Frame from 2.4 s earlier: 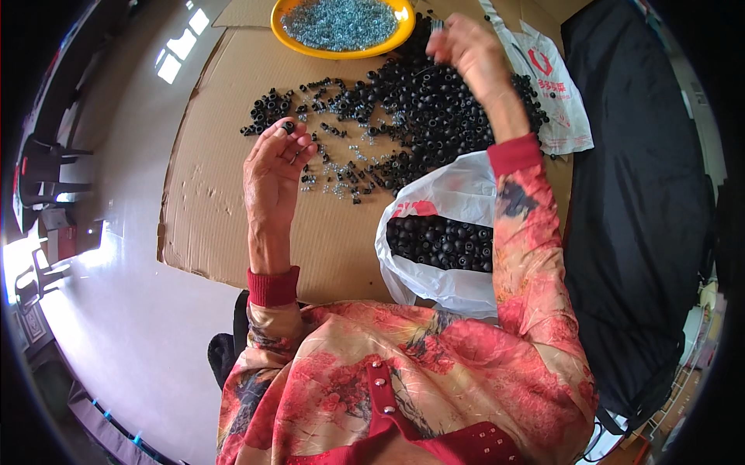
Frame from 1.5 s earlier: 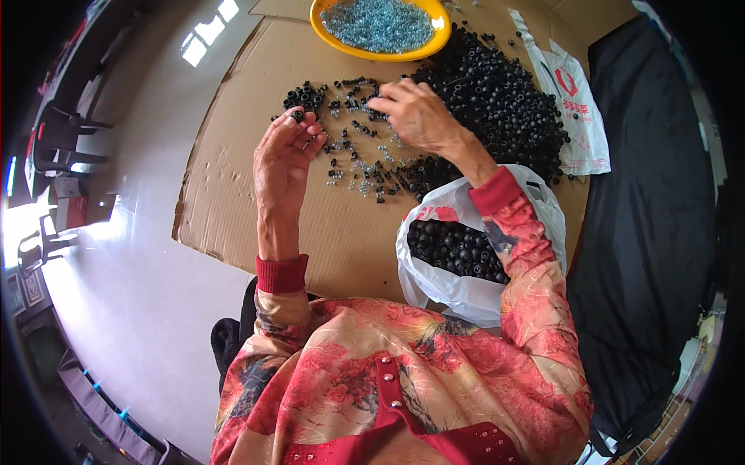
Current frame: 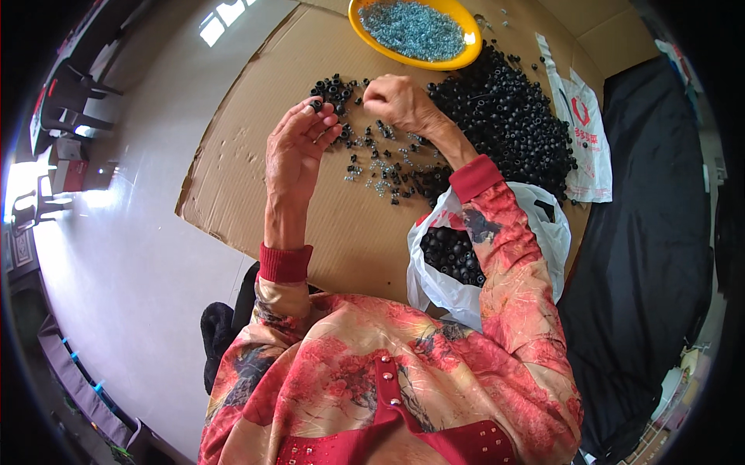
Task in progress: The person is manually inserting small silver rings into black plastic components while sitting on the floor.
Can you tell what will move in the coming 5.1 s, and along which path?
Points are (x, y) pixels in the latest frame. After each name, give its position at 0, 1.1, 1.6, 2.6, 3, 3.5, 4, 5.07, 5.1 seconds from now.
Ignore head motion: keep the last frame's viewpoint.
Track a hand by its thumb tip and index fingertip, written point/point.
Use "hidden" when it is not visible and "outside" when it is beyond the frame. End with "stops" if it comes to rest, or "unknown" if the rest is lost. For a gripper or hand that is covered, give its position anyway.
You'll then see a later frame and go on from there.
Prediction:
round black plastic component: (317, 106) (318, 107) (319, 111) (368, 115) (375, 157) (356, 133) (371, 124) (395, 121) (394, 122)
left hand: (306, 111)/(317, 100) (307, 113)/(319, 102) (310, 117)/(319, 107) (356, 116)/(369, 108) (365, 155)/(374, 151) (347, 135)/(358, 127) (365, 125)/(370, 118) (384, 123)/(399, 112) (385, 125)/(400, 113)
right hand: (370, 100)/(373, 101) (380, 93)/(383, 91) (414, 111)/(417, 109) (399, 163)/(399, 162) (404, 157)/(407, 155) (460, 111)/(461, 104) (449, 128)/(449, 124) (443, 132)/(442, 125) (444, 132)/(442, 124)

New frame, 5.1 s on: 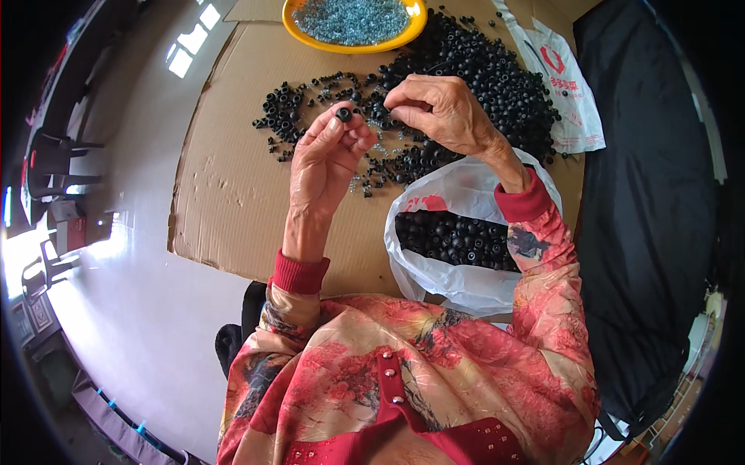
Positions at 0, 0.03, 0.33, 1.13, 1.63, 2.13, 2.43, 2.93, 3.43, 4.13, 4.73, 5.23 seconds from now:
round black plastic component: (343, 114) (343, 116) (333, 103) (306, 85) (324, 90) (375, 100) (384, 101) (385, 100) (393, 106) (403, 110) (400, 111) (397, 108)
small black plastic insert: hidden hidden hidden hidden hidden (413, 72) (412, 76) (399, 88) (402, 97) (409, 101) (406, 98) (402, 97)
left hand: (333, 120)/(347, 104) (333, 121)/(347, 105) (319, 110)/(336, 89) (293, 98)/(308, 75) (309, 100)/(327, 77) (356, 104)/(377, 87) (366, 104)/(386, 88) (363, 106)/(386, 88) (375, 112)/(390, 93) (380, 111)/(403, 100) (381, 115)/(400, 101) (377, 111)/(392, 98)
right hand: (399, 113)/(395, 106) (398, 112)/(394, 105) (428, 118)/(428, 120) (391, 127)/(391, 126) (378, 136)/(382, 135) (424, 71)/(409, 61) (427, 80)/(417, 64) (405, 99)/(400, 78) (408, 107)/(403, 85) (416, 102)/(408, 92) (415, 100)/(409, 91) (408, 120)/(412, 92)

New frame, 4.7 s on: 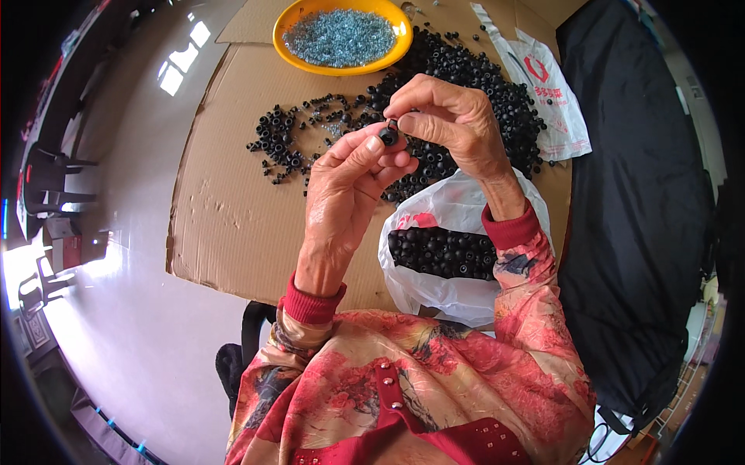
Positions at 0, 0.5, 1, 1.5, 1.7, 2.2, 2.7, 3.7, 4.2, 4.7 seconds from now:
round black plastic component: (388, 136) (384, 132) (383, 137) (379, 136) (378, 138) (428, 172) hidden hidden hidden hidden
round black plastic component: hidden hidden hidden hidden hidden hidden hidden (367, 146) (351, 146) (354, 142)
left hand: (369, 141)/(387, 126) (366, 137)/(379, 123) (366, 140)/(376, 122) (363, 138)/(372, 122) (363, 141)/(371, 123) (308, 127)/(318, 113) (310, 151)/(320, 144) (347, 151)/(362, 141) (334, 146)/(357, 139) (340, 146)/(356, 138)
right hand: (401, 125)/(396, 117) (396, 144)/(398, 118) (390, 146)/(393, 128) (387, 143)/(387, 128) (387, 145)/(389, 130) (440, 178)/(441, 161) (426, 179)/(429, 171) (371, 154)/(371, 139) (366, 154)/(354, 132) (362, 152)/(360, 132)

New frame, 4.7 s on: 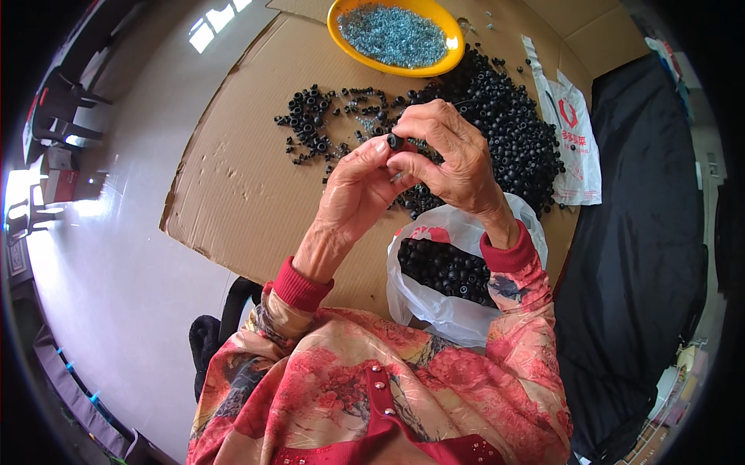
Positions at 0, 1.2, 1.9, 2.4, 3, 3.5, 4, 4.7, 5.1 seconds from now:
round black plastic component: (395, 141) (389, 137) (382, 134) (384, 134) (376, 130) (375, 128) (368, 124) (367, 130) (371, 138)
left hand: (379, 141)/(396, 137) (375, 134)/(389, 141) (370, 133)/(384, 140) (369, 135)/(382, 138) (358, 132)/(368, 135) (359, 137)/(369, 123) (352, 131)/(367, 120) (349, 124)/(365, 124) (356, 132)/(372, 134)
right hand: (400, 153)/(405, 133) (398, 144)/(408, 140) (396, 148)/(406, 140) (396, 149)/(409, 141) (387, 139)/(396, 138) (378, 146)/(387, 123) (382, 144)/(389, 129) (383, 146)/(396, 130) (386, 149)/(400, 137)

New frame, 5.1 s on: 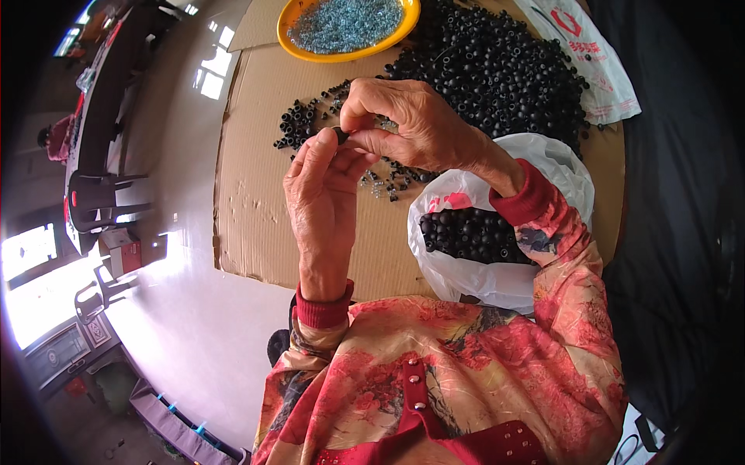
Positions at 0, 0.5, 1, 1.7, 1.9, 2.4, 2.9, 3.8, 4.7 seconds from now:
round black plastic component: (339, 136) (348, 138) (344, 129) (340, 116) (339, 125) (347, 125) (317, 129) (325, 126) (321, 110)
left hand: (322, 137)/(338, 132) (326, 140)/(343, 135) (326, 131)/(341, 127) (330, 119)/(340, 111) (319, 133)/(343, 123) (334, 132)/(353, 125) (304, 136)/(322, 126) (310, 134)/(330, 120) (306, 121)/(322, 100)
right hand: (355, 140)/(358, 125) (367, 143)/(371, 129) (360, 140)/(360, 126) (390, 91)/(394, 89) (387, 131)/(374, 113) (353, 132)/(341, 119) (415, 132)/(422, 129) (409, 124)/(409, 121) (322, 106)/(314, 100)

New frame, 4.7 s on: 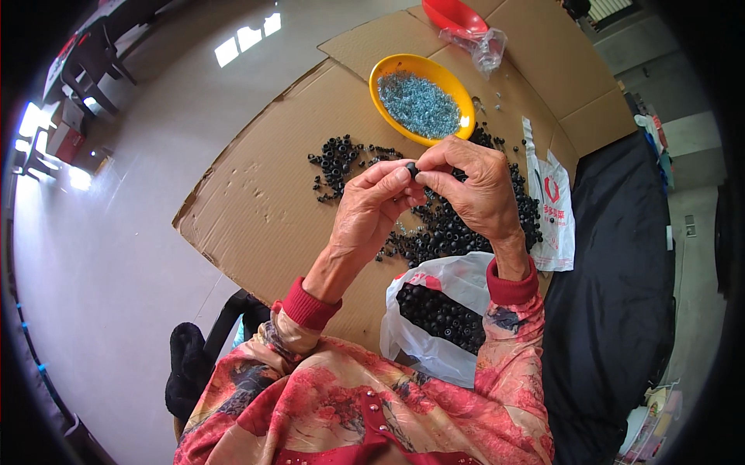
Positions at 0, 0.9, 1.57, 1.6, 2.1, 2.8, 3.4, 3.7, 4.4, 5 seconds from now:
round black plastic component: (412, 170) (371, 156) (359, 146) (357, 147) (375, 155) (411, 174) (417, 177) (417, 179) stops
small black plastic insert: hidden hidden hidden hidden (407, 167) (424, 168) (426, 172) (427, 174) (424, 178) (440, 179)
left hand: (399, 169)/(413, 163) (356, 156)/(377, 153) (342, 147)/(361, 145) (341, 147)/(360, 144) (359, 158)/(378, 151) (394, 173)/(413, 163) (401, 179)/(416, 169) stops
right hand: (425, 171)/(427, 165) (478, 125)/(474, 111) (380, 183)/(384, 183) (378, 183)/(383, 183) (411, 166)/(402, 164) (433, 173)/(422, 162) (430, 178)/(423, 163) (431, 181)/(428, 163) (427, 187)/(431, 173) (451, 184)/(454, 176)

